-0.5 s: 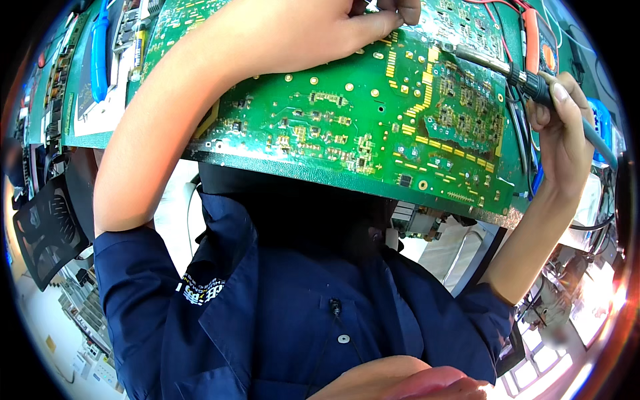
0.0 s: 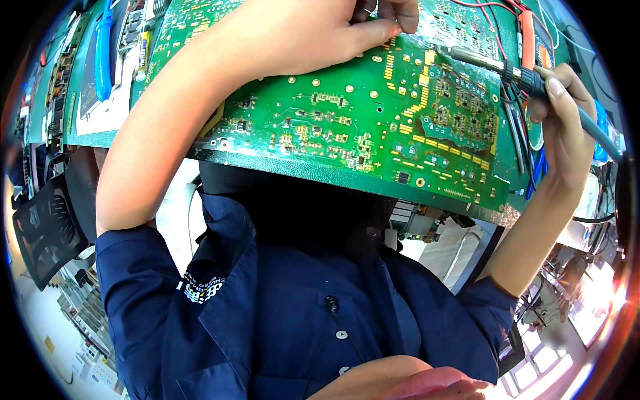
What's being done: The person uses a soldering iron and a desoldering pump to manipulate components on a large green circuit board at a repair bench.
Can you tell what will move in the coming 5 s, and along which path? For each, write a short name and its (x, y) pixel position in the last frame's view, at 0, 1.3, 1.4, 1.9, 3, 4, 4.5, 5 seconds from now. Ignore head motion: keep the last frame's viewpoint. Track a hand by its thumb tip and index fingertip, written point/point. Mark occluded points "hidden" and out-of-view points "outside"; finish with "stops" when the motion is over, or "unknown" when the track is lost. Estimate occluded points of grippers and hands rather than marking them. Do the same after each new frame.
soldering iron: (526, 79) (525, 79) (525, 80) (520, 69) (520, 69) (524, 73) (522, 71) (517, 67)
blue desoldering pump: (103, 52) (103, 52) (103, 52) (103, 52) hidden (538, 156) (563, 241) (544, 201)
thin solder wire: (382, 16) (401, 30) (398, 24) hidden outside stops
left hand: (395, 24)/(405, 22) (388, 17)/(401, 15) (387, 11)/(400, 8) outside unknown
right hand: (549, 76)/(535, 79) (550, 74)/(529, 74) (550, 76)/(529, 75) (532, 60)/(523, 69) (539, 66)/(533, 81) (540, 63)/(542, 85) (539, 60)/(541, 79) (536, 59)/(531, 73)

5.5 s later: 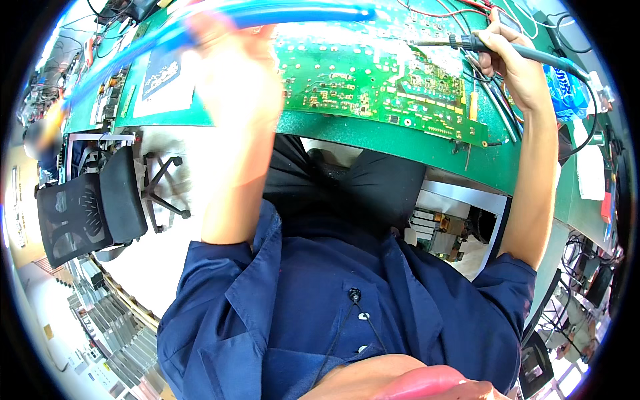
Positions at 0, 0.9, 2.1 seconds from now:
soldering iron: (472, 43) (494, 52) (544, 19)
blue desoldering pump: (215, 22) (155, 90) (297, 59)
left hand: (185, 20)/outside (130, 65)/(165, 46) (267, 84)/(280, 42)
right hand: (483, 32)/(480, 41) (512, 40)/(496, 44) unknown

